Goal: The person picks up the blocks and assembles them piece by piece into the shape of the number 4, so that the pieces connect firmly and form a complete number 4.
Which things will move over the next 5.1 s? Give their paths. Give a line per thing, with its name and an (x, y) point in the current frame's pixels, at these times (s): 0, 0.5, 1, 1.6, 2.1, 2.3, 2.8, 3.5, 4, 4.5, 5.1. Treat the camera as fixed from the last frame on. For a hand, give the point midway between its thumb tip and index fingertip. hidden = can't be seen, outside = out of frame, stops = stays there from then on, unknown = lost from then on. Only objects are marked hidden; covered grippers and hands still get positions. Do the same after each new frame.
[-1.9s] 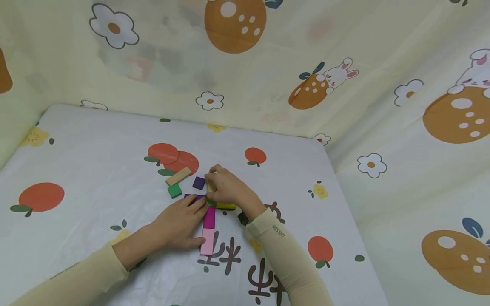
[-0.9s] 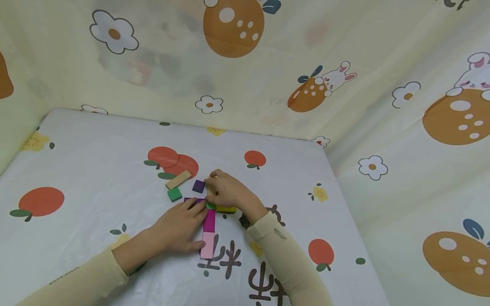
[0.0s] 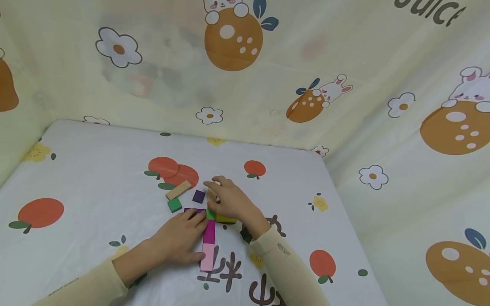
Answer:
left hand: (217, 236) (214, 224) (208, 201) (207, 195) (189, 205) (188, 203) (186, 201) (187, 205) (188, 206) (199, 227) (202, 234)
right hand: (215, 192) (219, 197) (217, 219) (208, 231) (207, 231) unknown

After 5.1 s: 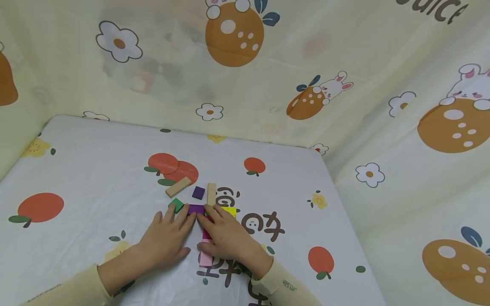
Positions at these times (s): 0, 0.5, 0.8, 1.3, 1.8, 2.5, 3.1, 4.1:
long plain wooden block: (178, 186) (178, 186) (178, 186) (176, 189) (174, 190) (169, 194) hidden (179, 195)
right hand: (207, 227) (207, 221) (206, 200) (197, 185) (191, 186) (186, 191) (186, 188) (198, 195)

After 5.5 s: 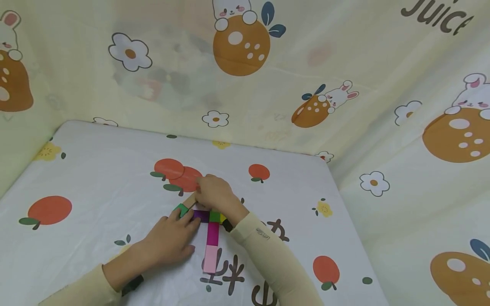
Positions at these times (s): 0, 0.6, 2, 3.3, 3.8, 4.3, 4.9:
right hand: (210, 192) (211, 195) (212, 186) (208, 182) (208, 181) (211, 184) (212, 186)

